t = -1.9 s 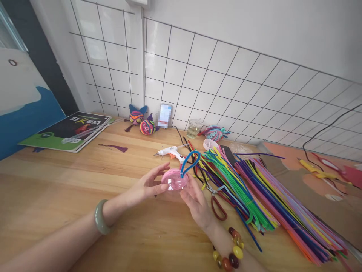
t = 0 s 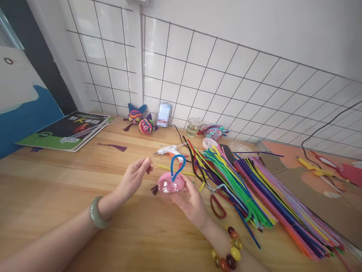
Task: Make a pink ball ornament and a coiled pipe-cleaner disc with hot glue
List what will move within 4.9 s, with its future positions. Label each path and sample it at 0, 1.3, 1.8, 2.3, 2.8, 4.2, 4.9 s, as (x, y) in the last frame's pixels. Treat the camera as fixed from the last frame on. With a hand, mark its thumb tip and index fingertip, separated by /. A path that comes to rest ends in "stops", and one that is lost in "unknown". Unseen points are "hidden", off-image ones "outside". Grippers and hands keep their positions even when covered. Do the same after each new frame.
left hand: (153, 161)/(154, 170) (171, 191)/(175, 175) (167, 187)/(171, 178) (172, 203)/(176, 174) (171, 196)/(172, 173) (154, 167)/(151, 175) (166, 182)/(168, 180)
right hand: (173, 197)/(178, 174) (166, 209)/(174, 177) (168, 210)/(175, 175) (177, 198)/(174, 175) (172, 201)/(174, 175) (168, 201)/(176, 174) (170, 200)/(178, 173)

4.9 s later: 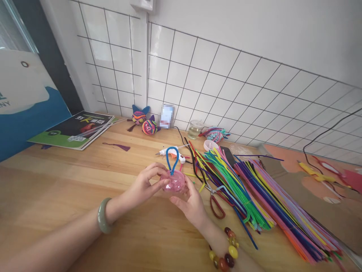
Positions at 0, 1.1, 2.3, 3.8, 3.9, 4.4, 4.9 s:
pink ball ornament with blue loop: (174, 182) (173, 182) (159, 168) (162, 171) (161, 170) (154, 160) (135, 145)
short black pipe cleaner: (195, 173) (195, 173) (195, 169) (187, 191) (186, 190) (184, 191) (183, 193)
left hand: (168, 181)/(170, 179) (173, 193)/(175, 171) (164, 175)/(160, 158) (166, 184)/(162, 159) (166, 183)/(162, 159) (159, 164)/(154, 151) (144, 150)/(138, 141)
right hand: (171, 198)/(179, 173) (184, 187)/(173, 179) (195, 177)/(193, 174) (184, 189)/(177, 188) (183, 189)/(177, 188) (181, 193)/(174, 187) (181, 192)/(176, 191)

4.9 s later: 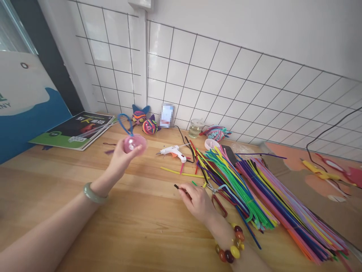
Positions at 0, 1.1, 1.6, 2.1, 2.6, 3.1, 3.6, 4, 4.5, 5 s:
pink ball ornament with blue loop: (135, 144) (145, 166) (137, 151) stops
short black pipe cleaner: (184, 192) (184, 193) (184, 193) (182, 194) (183, 193) (178, 197) (177, 188) (175, 187) (179, 180) (178, 182)
left hand: (145, 150)/(138, 141) (146, 175)/(149, 159) (140, 161)/(138, 144) (138, 161)/(138, 144) (125, 137)/(120, 129) (173, 196)/(169, 198) (168, 179)/(166, 191) (171, 192)/(172, 197) (167, 186)/(164, 188) (168, 181)/(161, 190)
right hand: (182, 191)/(177, 191) (180, 193)/(179, 193) (180, 194)/(179, 195) (180, 195)/(177, 194) (180, 193)/(177, 193) (175, 198)/(174, 200) (181, 192)/(177, 192) (183, 188)/(179, 187) (185, 184)/(182, 185) (180, 187)/(177, 182)

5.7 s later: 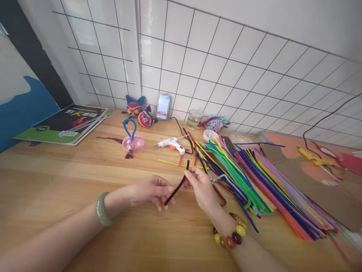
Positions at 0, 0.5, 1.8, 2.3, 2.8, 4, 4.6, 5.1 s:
short black pipe cleaner: (179, 187) (184, 179) (172, 205) (170, 204) (182, 205) (175, 210) (190, 212) (194, 217)
left hand: (174, 189)/(174, 198) (175, 202)/(169, 205) (165, 177)/(166, 182) (168, 178)/(168, 182) (171, 180)/(169, 185) (172, 177)/(170, 184) (172, 180)/(168, 188) (171, 182)/(168, 190)
right hand: (185, 171)/(185, 173) (189, 169)/(189, 169) (173, 184)/(172, 183) (174, 184)/(172, 181) (179, 184)/(171, 182) (176, 183)/(174, 188) (177, 184)/(172, 185) (176, 185)/(171, 187)

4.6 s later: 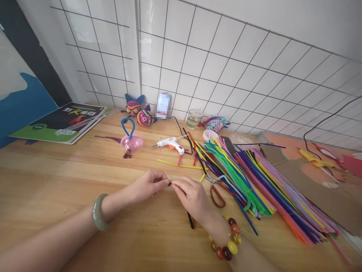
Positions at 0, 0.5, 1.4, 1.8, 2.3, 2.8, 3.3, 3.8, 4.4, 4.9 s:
short black pipe cleaner: (188, 214) (193, 219) (174, 206) (182, 210) (185, 213) (184, 214) (175, 207) (183, 211) (185, 212) (187, 214)
left hand: (171, 181)/(167, 188) (170, 183)/(167, 191) (171, 177)/(168, 184) (171, 181)/(165, 191) (170, 186)/(168, 193) (169, 184)/(167, 194) (171, 178)/(168, 188) (171, 180)/(169, 194) (172, 183)/(167, 194) (170, 188)/(166, 196)
right hand: (176, 185)/(170, 186) (175, 186)/(170, 188) (176, 181)/(171, 183) (174, 187)/(169, 188) (174, 188)/(170, 189) (175, 186)/(170, 188) (176, 183)/(168, 180) (174, 185)/(170, 184) (175, 186)/(170, 187) (172, 192)/(166, 189)

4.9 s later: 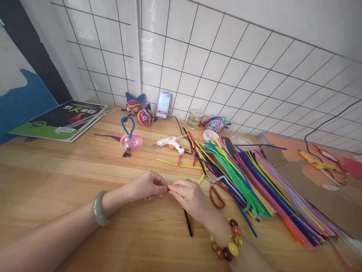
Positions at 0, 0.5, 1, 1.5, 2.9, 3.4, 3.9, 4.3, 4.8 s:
short black pipe cleaner: (186, 215) (182, 208) (175, 206) (185, 212) (186, 210) (172, 203) (173, 201) (169, 188) (182, 206)
left hand: (169, 188)/(165, 195) (170, 181)/(169, 187) (170, 177)/(165, 186) (171, 182)/(166, 189) (171, 186)/(167, 194) (170, 178)/(170, 186) (170, 173)/(167, 189) (171, 187)/(167, 193) (171, 180)/(168, 186)
right hand: (171, 192)/(165, 189) (175, 185)/(170, 184) (174, 182)/(169, 182) (174, 186)/(170, 186) (173, 189)/(169, 190) (174, 183)/(170, 184) (176, 182)/(170, 181) (175, 188)/(167, 188) (175, 185)/(170, 186)

